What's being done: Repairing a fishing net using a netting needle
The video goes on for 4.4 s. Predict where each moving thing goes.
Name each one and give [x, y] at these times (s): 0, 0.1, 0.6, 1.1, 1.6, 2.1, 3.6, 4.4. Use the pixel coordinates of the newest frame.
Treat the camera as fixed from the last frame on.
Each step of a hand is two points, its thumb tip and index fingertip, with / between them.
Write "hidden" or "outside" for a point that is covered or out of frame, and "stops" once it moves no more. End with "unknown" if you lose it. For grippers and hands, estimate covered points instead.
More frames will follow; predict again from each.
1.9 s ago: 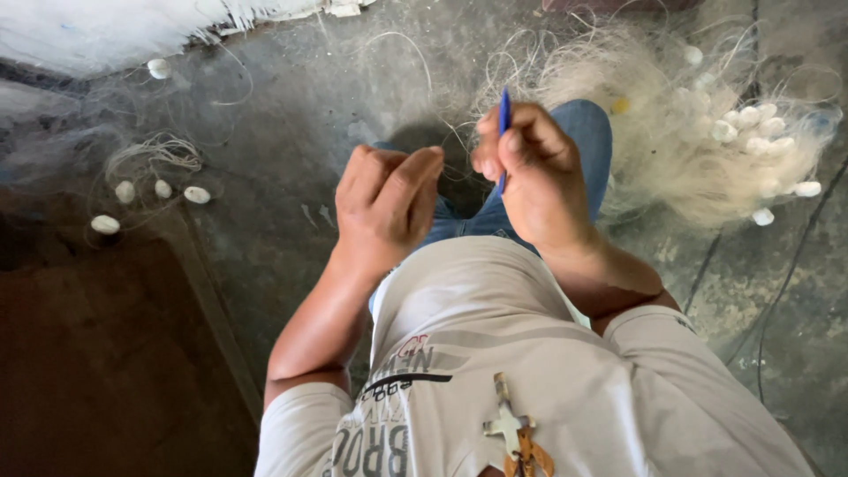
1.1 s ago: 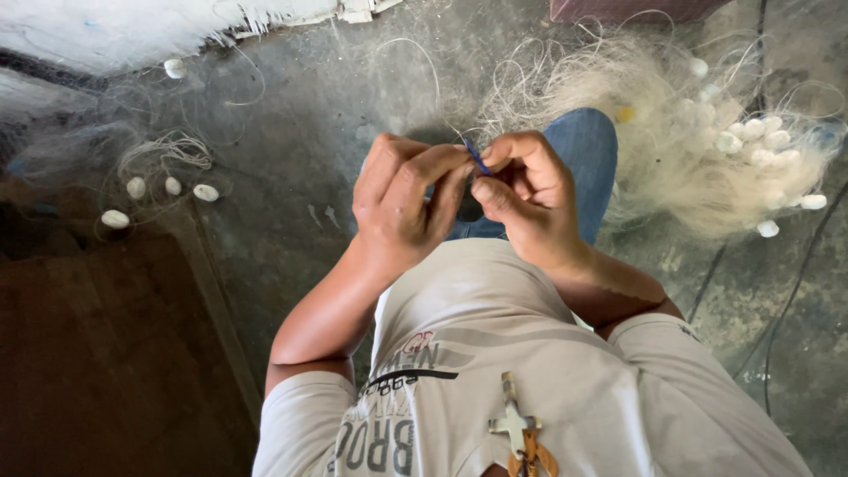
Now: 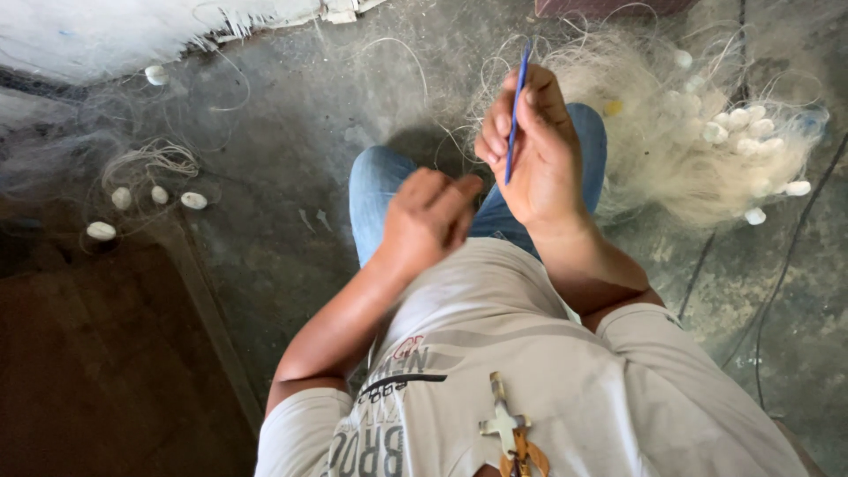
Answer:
blue plastic netting needle: [517, 111] [506, 123] [464, 150] [460, 154] [518, 109] [501, 137] [509, 107] [460, 146]
left hand: [468, 196]/[477, 178] [448, 172]/[455, 160] [447, 148]/[454, 138] [447, 155]/[448, 150] [486, 210]/[502, 192] [442, 175]/[456, 163] [483, 216]/[492, 200] [441, 148]/[448, 137]
right hand: [524, 98]/[513, 92] [511, 111]/[494, 100] [482, 164]/[473, 147] [468, 176]/[474, 159] [524, 101]/[524, 84] [505, 128]/[505, 116] [518, 93]/[507, 79] [477, 157]/[465, 140]

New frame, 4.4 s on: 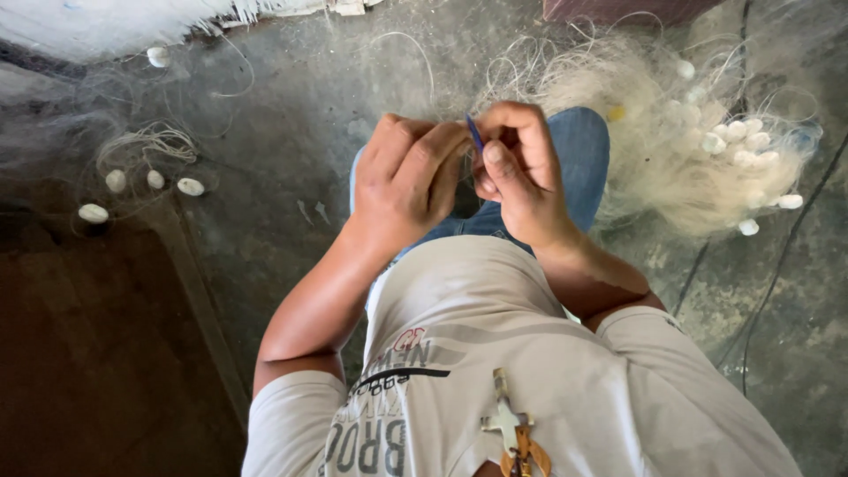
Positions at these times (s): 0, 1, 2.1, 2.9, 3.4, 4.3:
blue plastic netting needle: [476, 138] [532, 110] [478, 146] [553, 107] [511, 142] [487, 155]
left hand: [458, 138]/[467, 127] [498, 211]/[508, 201] [458, 145]/[467, 136] [504, 222]/[515, 219] [450, 158]/[464, 153] [472, 152]/[477, 139]
right hand: [492, 150]/[480, 133] [542, 101]/[539, 87] [495, 162]/[491, 153] [570, 94]/[551, 76] [519, 130]/[492, 116] [502, 156]/[498, 155]

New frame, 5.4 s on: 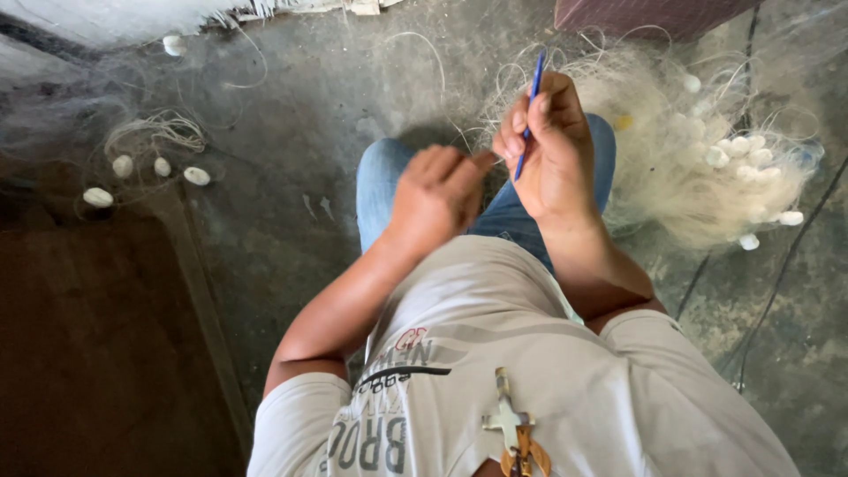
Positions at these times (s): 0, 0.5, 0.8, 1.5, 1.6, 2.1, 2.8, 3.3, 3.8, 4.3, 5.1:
blue plastic netting needle: [530, 113] [505, 141] [501, 144] [559, 102] [557, 99] [542, 126] [501, 156] [496, 140] [545, 113] [540, 113] [485, 142]
left hand: [476, 168]/[491, 156] [478, 127]/[491, 119] [478, 131]/[489, 120] [509, 206]/[493, 218] [525, 212]/[533, 200] [472, 163]/[481, 158] [479, 136]/[491, 125] [478, 135]/[486, 121] [496, 198]/[519, 191] [491, 203]/[499, 189] [472, 140]/[472, 128]
right hand: [537, 102]/[537, 101] [514, 136]/[511, 127] [513, 145]/[512, 137] [562, 102]/[570, 85] [564, 92]/[567, 64] [552, 110]/[537, 106] [512, 143]/[508, 134] [499, 155]/[505, 141] [548, 111]/[547, 89] [548, 102]/[550, 63] [500, 151]/[494, 142]

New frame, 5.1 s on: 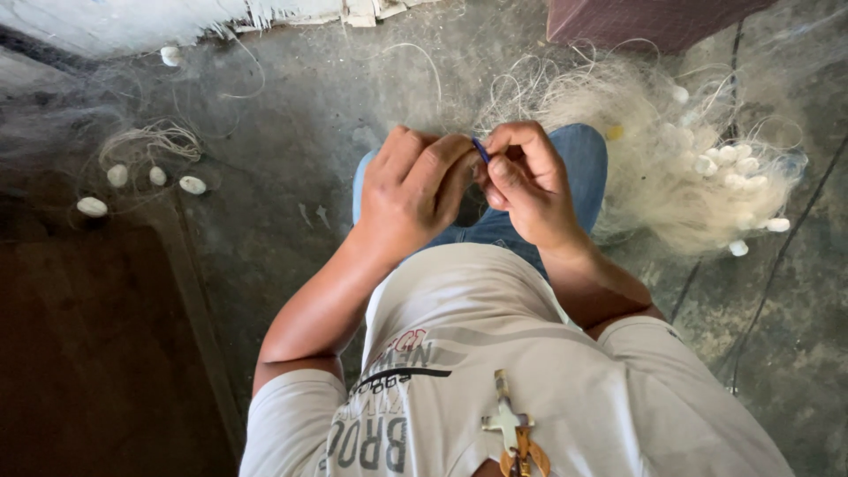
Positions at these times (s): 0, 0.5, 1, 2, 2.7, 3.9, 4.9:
blue plastic netting needle: [482, 152] [489, 153] [536, 113] [489, 156] [551, 126] [501, 166] [514, 157]
left hand: [471, 151]/[471, 140] [459, 148]/[461, 145] [478, 195]/[488, 186] [480, 151]/[478, 139] [508, 225]/[523, 211] [494, 161]/[499, 152] [479, 161]/[484, 157]
right hand: [497, 161]/[491, 152] [489, 162]/[497, 147] [545, 97]/[544, 87] [488, 177]/[501, 161] [567, 117]/[560, 107] [511, 172]/[512, 165] [511, 165]/[517, 147]

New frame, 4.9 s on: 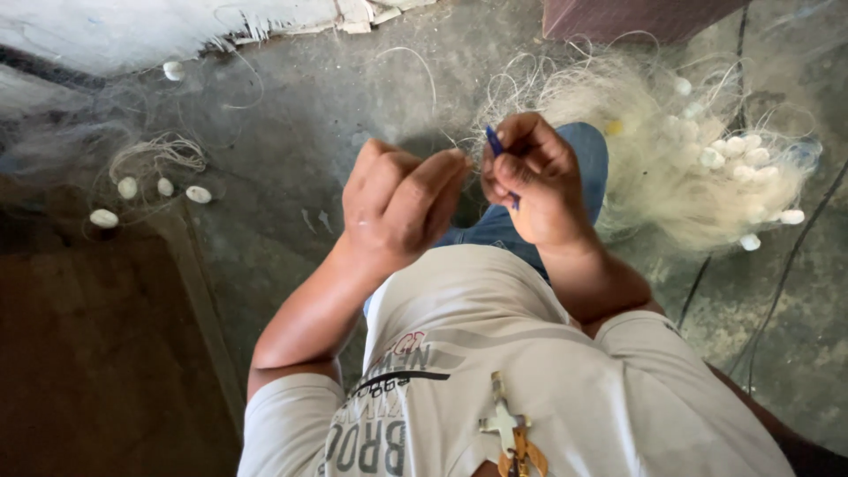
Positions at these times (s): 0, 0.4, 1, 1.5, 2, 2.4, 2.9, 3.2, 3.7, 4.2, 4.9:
blue plastic netting needle: [500, 156] [484, 162] [554, 120] [501, 138] [495, 172] [493, 177] [578, 91] [565, 104] [463, 189] [378, 185] [411, 171]
left hand: [458, 162]/[462, 158] [470, 156]/[464, 157] [497, 235]/[515, 213] [462, 176]/[469, 165] [479, 180]/[483, 164] [478, 181]/[480, 168] [484, 231]/[509, 220] [476, 212]/[497, 203] [466, 204]/[491, 173] [380, 191]/[411, 170] [447, 162]/[448, 153]
right hand: [496, 165]/[503, 147] [486, 180]/[494, 164] [565, 110]/[566, 91] [505, 153]/[508, 134] [511, 185]/[509, 177] [488, 198]/[505, 183] [590, 86]/[597, 74] [578, 94]/[576, 78] [471, 200]/[481, 189] [480, 186]/[468, 191] [575, 146]/[567, 153]

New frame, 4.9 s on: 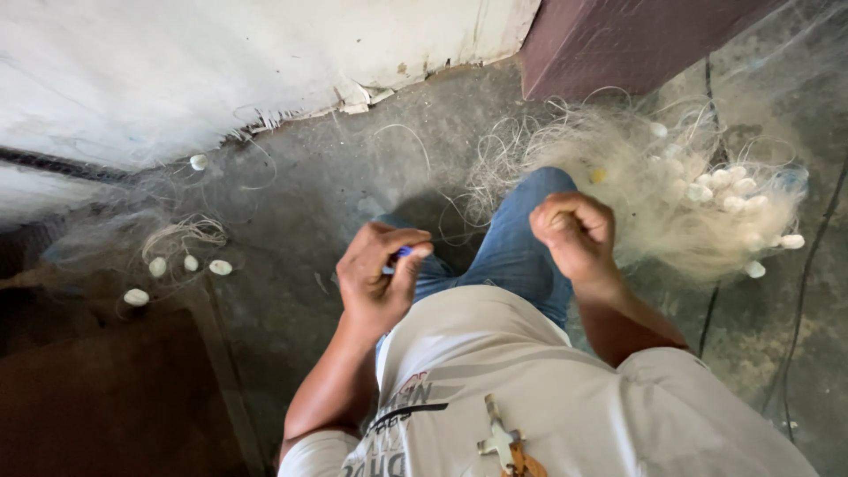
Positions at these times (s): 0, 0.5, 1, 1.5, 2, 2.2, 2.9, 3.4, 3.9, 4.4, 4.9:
blue plastic netting needle: [399, 256] [397, 258] [367, 243] [385, 174] [436, 154] [494, 133] [554, 169] [597, 147] [591, 135] [576, 120] [596, 135]
translucent nylon fishing net: hidden hidden [600, 26] [616, 83] [675, 52] [695, 55] [668, 83] [674, 68] [689, 61] [673, 56] [668, 60]
left hand: [429, 245]/[429, 237] [414, 252]/[426, 237] [380, 237]/[392, 224] [410, 163]/[427, 168] [456, 159]/[470, 168] [536, 151]/[554, 132] [608, 174]/[604, 177] [652, 154]/[644, 135] [643, 135]/[644, 135] [617, 120]/[621, 113] [640, 138]/[638, 141]
right hand: [547, 213]/[541, 218] [406, 74]/[404, 50] [605, 13]/outside [685, 185]/[556, 40] [666, 151]/[715, 20] [656, 189]/[764, 40] [673, 178]/[662, 148] [651, 158]/[638, 152] [730, 114]/[709, 117] [704, 106]/[691, 96] [722, 109]/[707, 102]

